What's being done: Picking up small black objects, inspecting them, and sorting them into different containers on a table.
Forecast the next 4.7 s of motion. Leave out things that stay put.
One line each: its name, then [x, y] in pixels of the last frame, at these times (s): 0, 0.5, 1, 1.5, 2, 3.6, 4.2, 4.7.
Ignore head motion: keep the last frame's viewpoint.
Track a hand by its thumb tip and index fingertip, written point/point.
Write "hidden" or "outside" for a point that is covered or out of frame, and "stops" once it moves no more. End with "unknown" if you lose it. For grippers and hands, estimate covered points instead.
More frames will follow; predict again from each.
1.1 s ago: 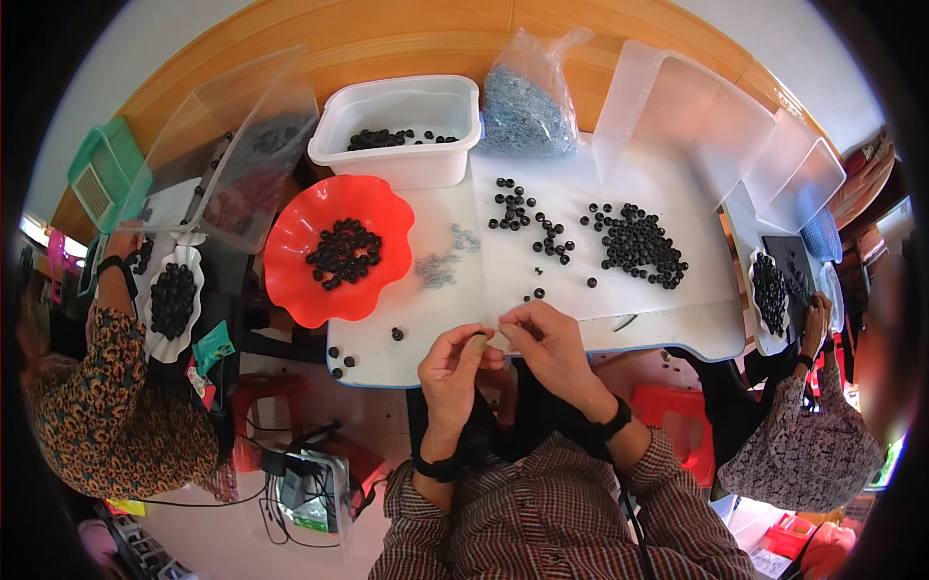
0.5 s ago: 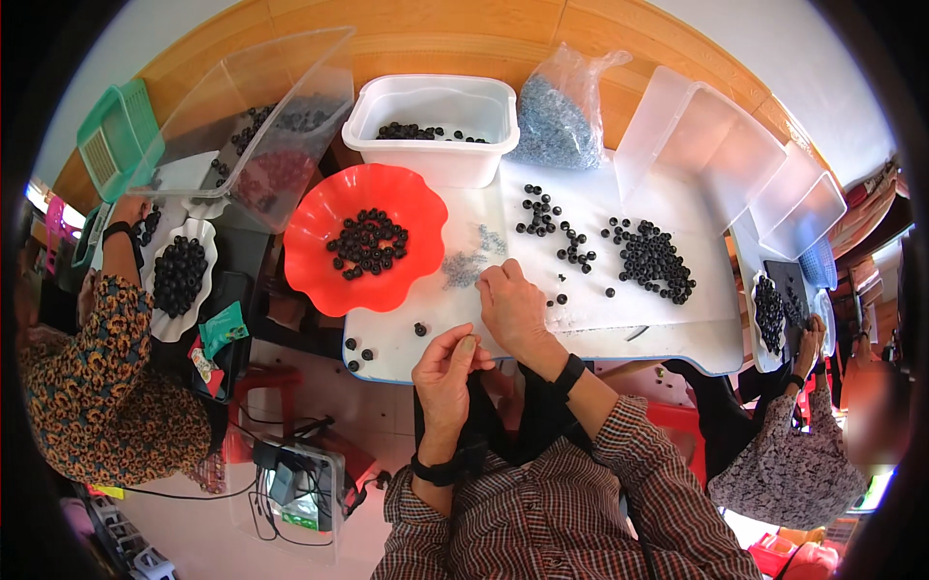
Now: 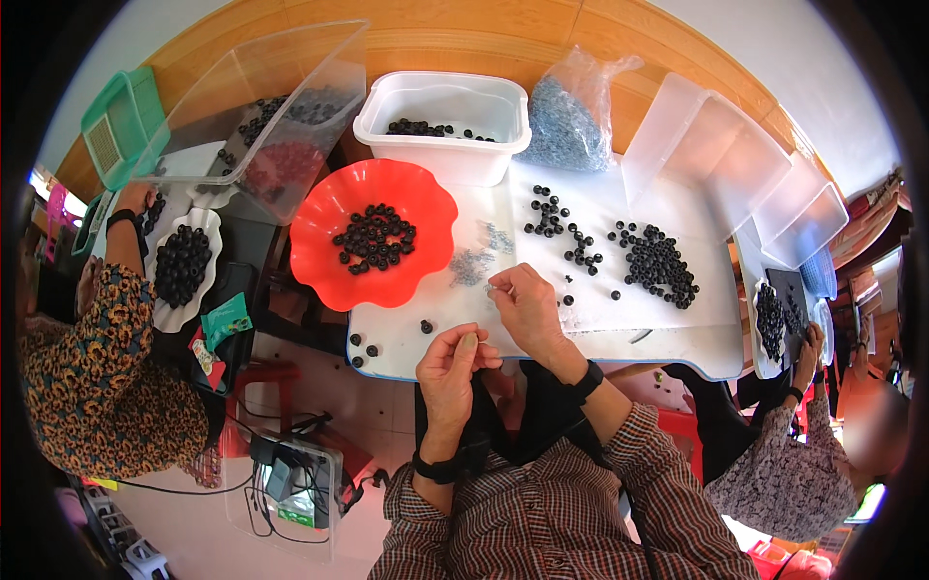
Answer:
round black bead shell: [474, 335] [470, 332] [470, 335] [474, 338] [482, 340] [497, 344] stops
tiny metal spring: [489, 287] [510, 286] [506, 303] [501, 322] [488, 340] hidden hidden hidden
right hand: [497, 291]/[498, 285] [518, 289]/[514, 282] [517, 313]/[516, 307] [511, 325]/[505, 318] [497, 343]/[495, 336] [570, 310]/[571, 296] [568, 312]/[569, 296] [562, 308]/[561, 297]

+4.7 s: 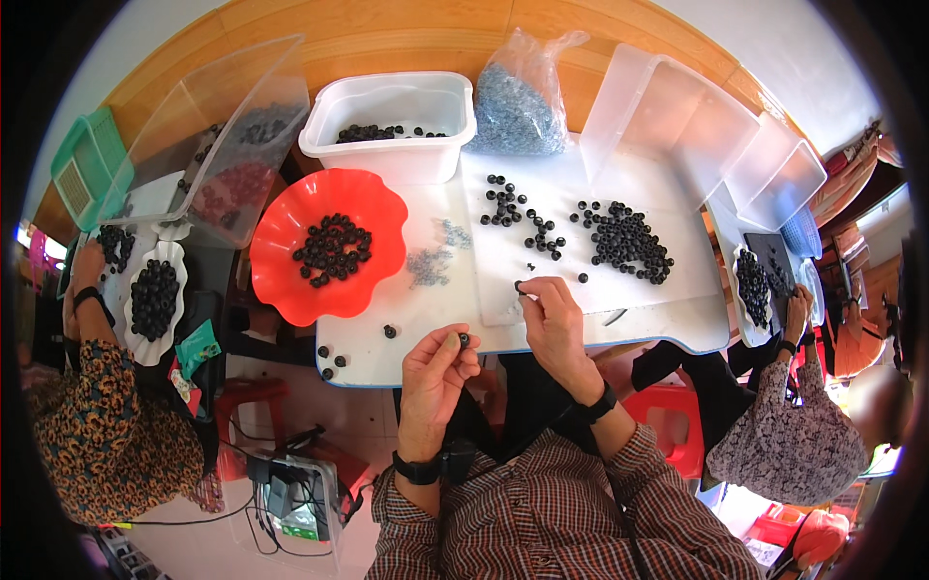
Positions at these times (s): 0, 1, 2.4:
round black bead shell: [463, 339] [480, 334] [482, 336]
small black plunger piece: [521, 293] [497, 328] [489, 332]
right hand: [528, 297]/[524, 287] [506, 332]/[508, 304] [501, 333]/[496, 325]

